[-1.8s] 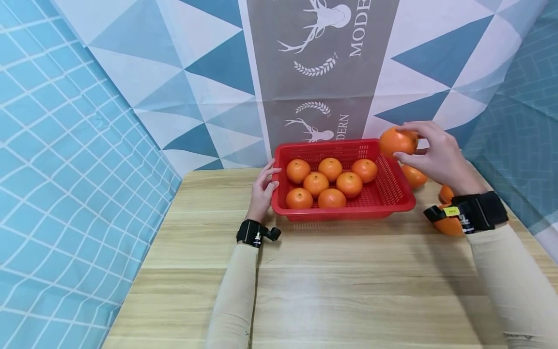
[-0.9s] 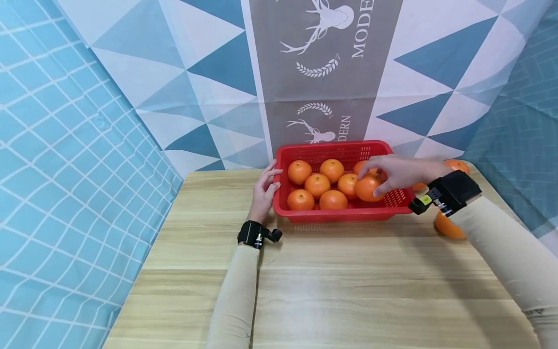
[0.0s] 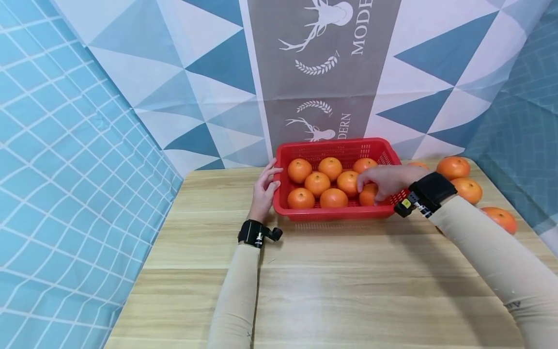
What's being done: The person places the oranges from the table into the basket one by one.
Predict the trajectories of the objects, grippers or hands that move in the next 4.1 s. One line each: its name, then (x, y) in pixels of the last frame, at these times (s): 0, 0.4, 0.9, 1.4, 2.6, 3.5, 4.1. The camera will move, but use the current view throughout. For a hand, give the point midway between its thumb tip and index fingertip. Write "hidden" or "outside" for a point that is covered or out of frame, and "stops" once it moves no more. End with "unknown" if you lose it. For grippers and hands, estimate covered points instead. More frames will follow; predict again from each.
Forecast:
right hand: (366, 200) (366, 202) (365, 190) (375, 179) (409, 162) (407, 162) (405, 171)

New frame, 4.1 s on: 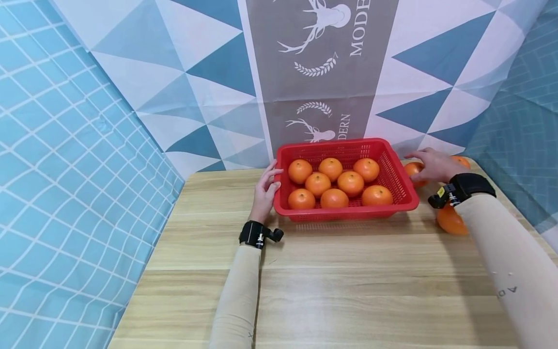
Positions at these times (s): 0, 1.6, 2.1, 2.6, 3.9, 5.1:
orange: (417, 174) (416, 163) (421, 147) hidden (365, 143) (348, 156)
right hand: (405, 171) (408, 164) (412, 147) unknown

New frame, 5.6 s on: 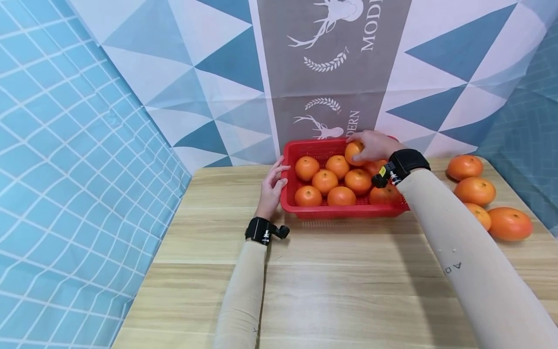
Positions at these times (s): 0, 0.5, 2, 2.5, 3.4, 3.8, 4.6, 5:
right hand: (345, 151) (346, 150) (379, 137) (406, 136) (453, 129) (453, 138) (459, 153) (457, 157)

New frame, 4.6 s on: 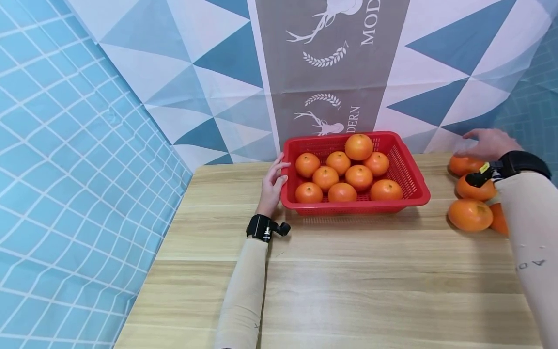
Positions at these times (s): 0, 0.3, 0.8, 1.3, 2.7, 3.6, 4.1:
orange: (466, 165) (466, 165) (464, 165) (463, 165) (468, 159) (484, 140) (476, 137)
right hand: (460, 149) (459, 153) (456, 156) (454, 159) (462, 158) (481, 136) (471, 134)

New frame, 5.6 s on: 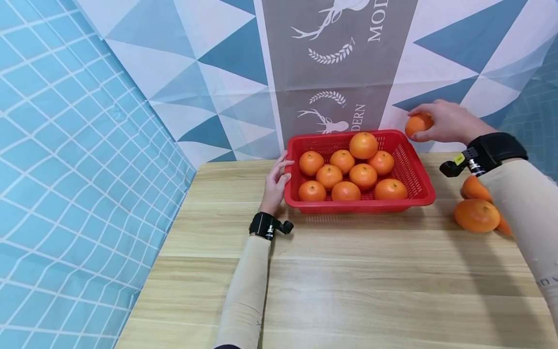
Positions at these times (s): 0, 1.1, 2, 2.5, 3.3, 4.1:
orange: (420, 127) (392, 144) (388, 164) (388, 164) (390, 164) (394, 165)
right hand: (413, 127) (382, 147) (380, 170) (380, 170) (381, 165) (390, 157)

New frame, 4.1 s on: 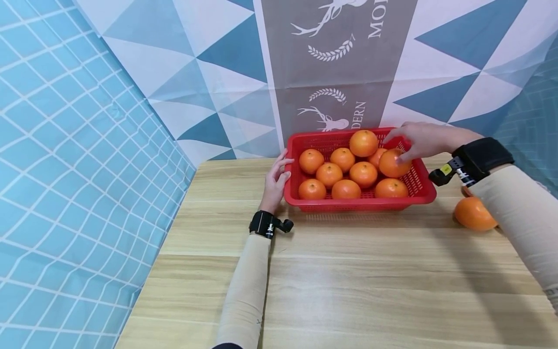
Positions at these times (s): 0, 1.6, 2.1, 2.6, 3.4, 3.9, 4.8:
orange: (467, 190) (467, 190) (467, 190) (467, 190) (481, 186) (482, 186) (487, 173)

